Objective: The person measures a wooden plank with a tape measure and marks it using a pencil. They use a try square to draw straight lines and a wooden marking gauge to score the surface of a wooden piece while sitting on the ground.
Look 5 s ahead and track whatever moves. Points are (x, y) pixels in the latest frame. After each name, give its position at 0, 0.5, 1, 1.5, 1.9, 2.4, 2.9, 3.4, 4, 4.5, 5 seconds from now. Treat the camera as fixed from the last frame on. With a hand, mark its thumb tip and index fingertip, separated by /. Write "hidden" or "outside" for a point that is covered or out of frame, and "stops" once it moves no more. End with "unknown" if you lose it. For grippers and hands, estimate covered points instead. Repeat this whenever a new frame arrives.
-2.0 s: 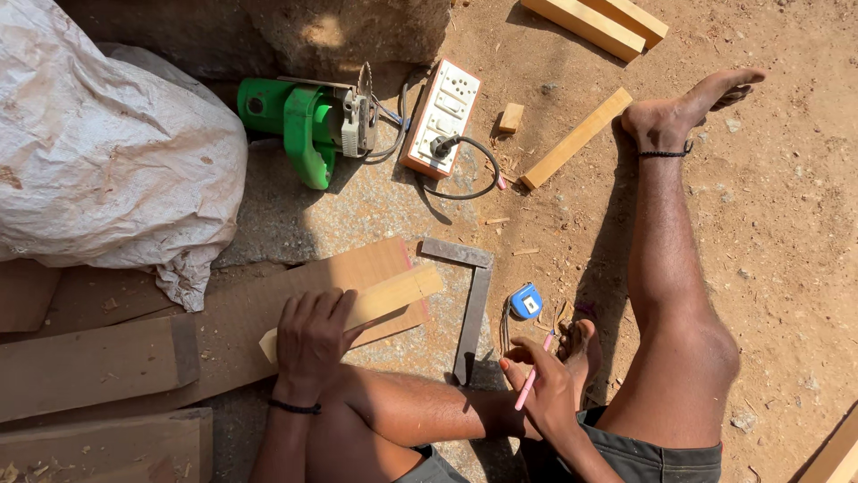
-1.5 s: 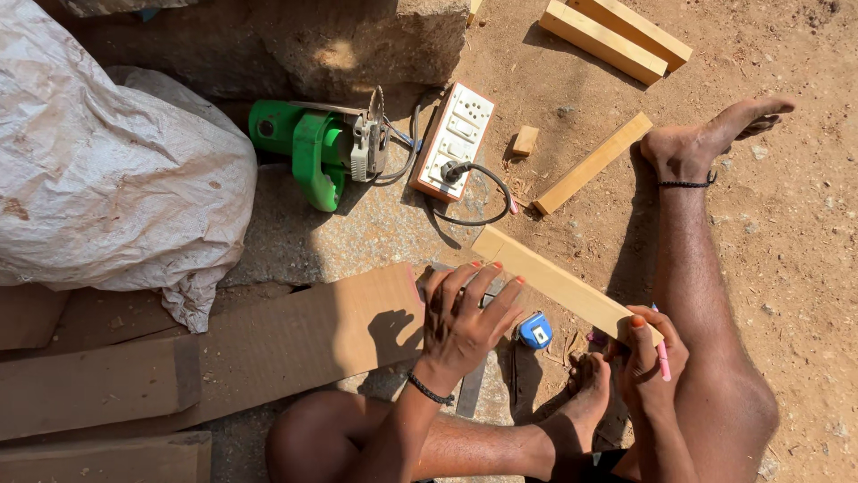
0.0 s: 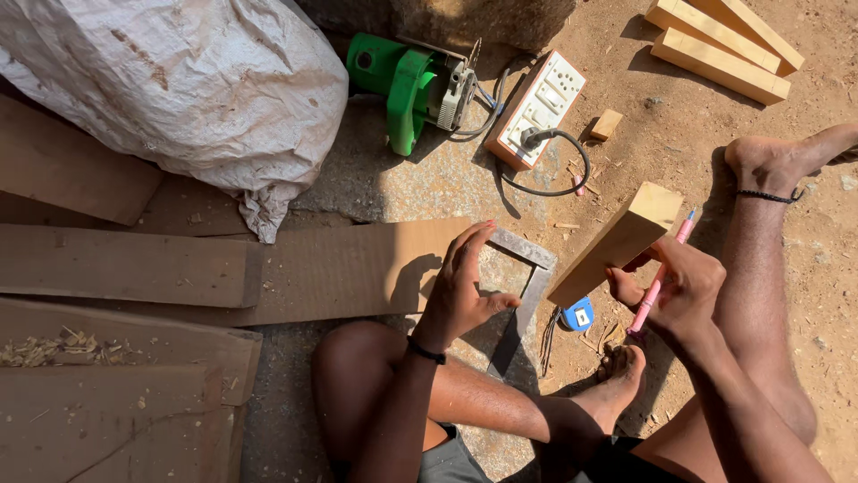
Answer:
light wooden batten: (615, 246) (456, 286) (414, 277) (420, 276) stops
pink pen: (662, 274) (521, 314) (572, 297) (531, 286) (541, 268) (534, 291) (533, 290) (533, 292) (538, 277) stops
left hand: (518, 301)/(491, 230) (383, 314)/(375, 281) (355, 297)/(332, 263) (361, 306)/(352, 280) (363, 306)/(354, 281) (365, 300)/(353, 260) (359, 305)/(354, 271) (367, 307)/(353, 275) stops
right hand: (611, 268)/(638, 250) (493, 293)/(487, 293) (549, 270)/(547, 265) (498, 276)/(504, 261) (511, 253)/(512, 244) (499, 301)/(508, 266) (501, 297)/(504, 271) (503, 294)/(506, 269) (506, 276)/(511, 252) (499, 275)/(506, 252) (499, 275)/(504, 254)

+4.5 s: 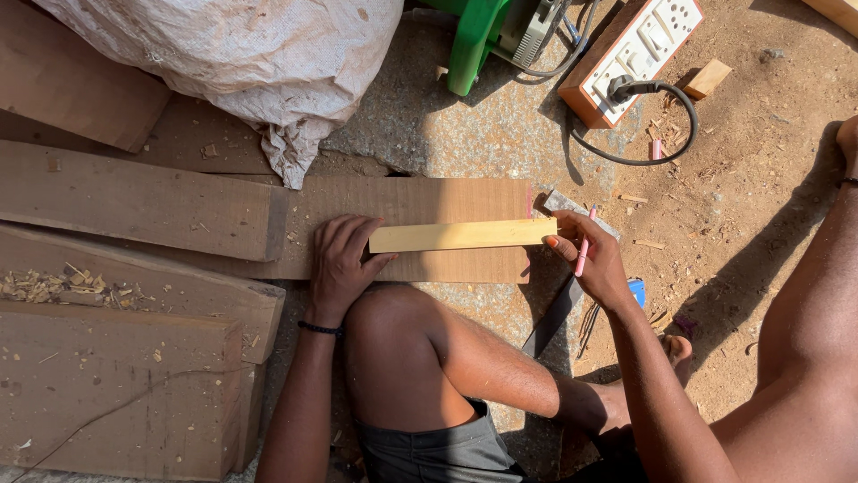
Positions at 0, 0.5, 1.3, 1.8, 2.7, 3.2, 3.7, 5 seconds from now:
pink pen: (585, 246) (583, 247) (582, 259) (582, 266) (499, 238) (489, 248) (493, 250) (728, 217)
left hand: (394, 257)/(378, 219) (394, 256)/(378, 221) (393, 259)/(381, 227) (406, 258)/(384, 210) (407, 249)/(395, 209) (406, 247)/(393, 206) (407, 245)/(394, 205) (393, 228)/(373, 190)
right hand: (547, 242)/(556, 216) (547, 242)/(552, 217) (543, 255)/(555, 233) (551, 254)/(551, 252) (470, 222)/(464, 211) (452, 242)/(447, 234) (457, 245)/(453, 236) (723, 192)/(726, 179)

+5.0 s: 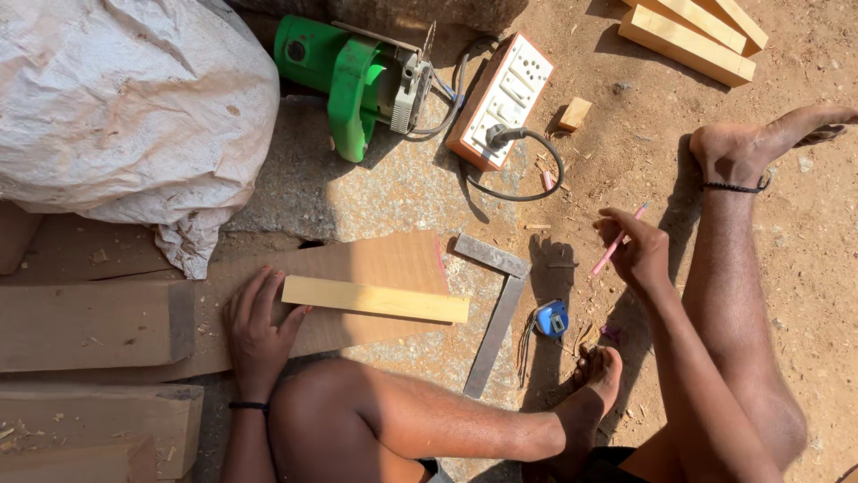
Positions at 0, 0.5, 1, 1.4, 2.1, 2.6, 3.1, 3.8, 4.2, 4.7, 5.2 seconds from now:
light wooden batten: (697, 17) (682, 6) (678, 252) outside outside outside outside outside (562, 363) (737, 109) (737, 109)
pink pen: (618, 240) (676, 63) (730, 249) outside outside outside outside outside (631, 418) (705, 293) (598, 330)
left hand: (306, 305)/(278, 272) (280, 322)/(243, 291) (242, 386)/(209, 337) outside/(480, 452) (444, 468)/(469, 475) (447, 469)/(472, 475) (445, 468)/(468, 474) (400, 461)/(437, 457) (395, 438)/(397, 373) (428, 401)/(421, 372) (385, 358)/(374, 312)
right hand: (609, 218)/(609, 206) (662, 63)/(694, 33) (676, 257)/(707, 254) outside outside outside outside outside (606, 396)/(596, 388) (703, 256)/(702, 239) (570, 306)/(575, 290)

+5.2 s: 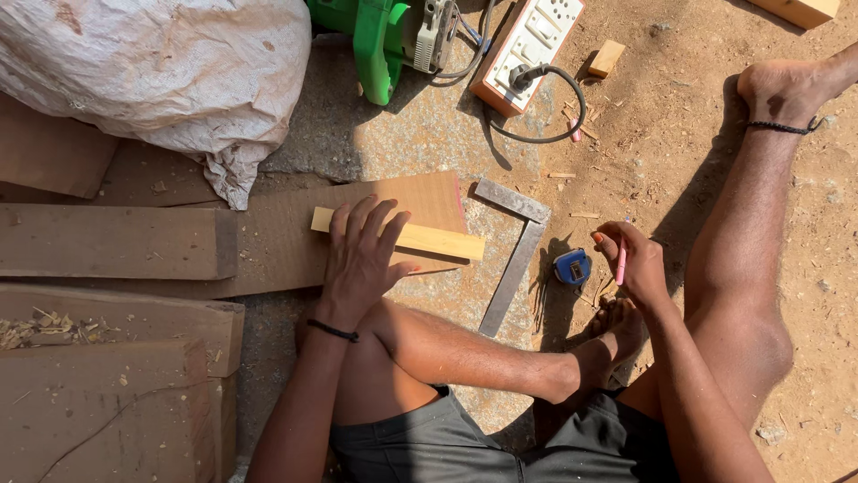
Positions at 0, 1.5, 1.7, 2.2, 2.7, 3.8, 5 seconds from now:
pink pen: (622, 259) hidden hidden outside outside (540, 257) (544, 253)
blue tape measure: (572, 267) outside outside outside outside (376, 291) (369, 301)
left hand: (410, 263)/(399, 215) outside/(530, 469) outside outside/(519, 471) outside (396, 259)/(391, 257) (382, 259)/(372, 266)
right hand: (594, 234)/(601, 222) (672, 254)/(696, 248) (793, 136)/(819, 137) outside outside (498, 247)/(505, 247) (511, 234)/(511, 227)

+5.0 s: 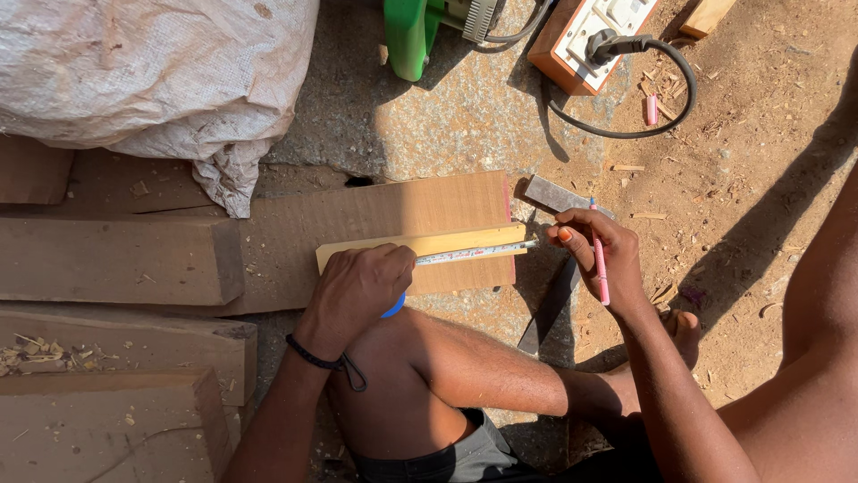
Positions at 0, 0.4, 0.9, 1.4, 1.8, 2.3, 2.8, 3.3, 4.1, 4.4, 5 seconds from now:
light wooden batten: (421, 247) (421, 247) (421, 255) (411, 254) (409, 257) (413, 258) (412, 263) stops
pink pen: (599, 258) (592, 258) (556, 265) (549, 264) (548, 265) (609, 279) (548, 295) (564, 290) (567, 287) stops
blue tape measure: (390, 302) (388, 300) (387, 296) (369, 291) (375, 298) (378, 301) (379, 308) stops
left hand: (406, 264)/(395, 272) (401, 257)/(389, 267) (402, 255)/(386, 264) (389, 259)/(370, 260) (390, 258)/(373, 259) (391, 261)/(374, 260) (394, 264)/(379, 264) (394, 268)/(377, 266) stops
right hand: (561, 232)/(560, 220) (547, 241)/(554, 219) (518, 250)/(528, 232) (506, 255)/(532, 252) (507, 257)/(527, 238) (590, 249)/(562, 224) (506, 275)/(505, 260) (511, 269)/(513, 269) stops

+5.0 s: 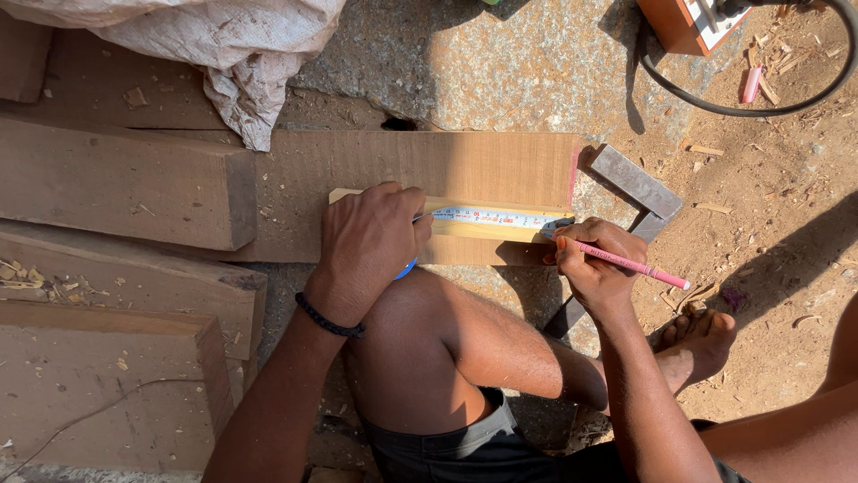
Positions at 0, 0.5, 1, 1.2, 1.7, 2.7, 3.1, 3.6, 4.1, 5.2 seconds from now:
light wooden batten: (450, 217) (452, 216) (452, 215) (445, 220) (452, 221) (618, 196) (609, 189) (435, 255) (448, 242) (440, 209)
pink pen: (626, 263) (629, 259) (652, 262) (734, 255) (558, 240) (636, 238) (636, 263) (493, 263) (545, 275) (616, 278)
blue tape measure: (405, 267) (406, 268) (404, 264) (398, 269) (293, 318) (371, 286) (369, 305) (301, 344) (339, 325) (382, 260)
left hand: (428, 221)/(407, 219) (428, 220)/(408, 216) (428, 221)/(407, 216) (427, 226)/(412, 224) (295, 274)/(292, 267) (364, 244)/(365, 239) (377, 265)/(375, 259) (289, 299)/(290, 291) (340, 279)/(332, 281) (413, 219)/(395, 226)
right hand: (563, 234)/(563, 239) (566, 234)/(569, 241) (603, 226)/(599, 226) (713, 208)/(697, 183) (545, 252)/(553, 211) (581, 243)/(641, 209) (584, 251)/(635, 225) (504, 255)/(493, 238) (521, 258)/(539, 219) (595, 240)/(596, 201)

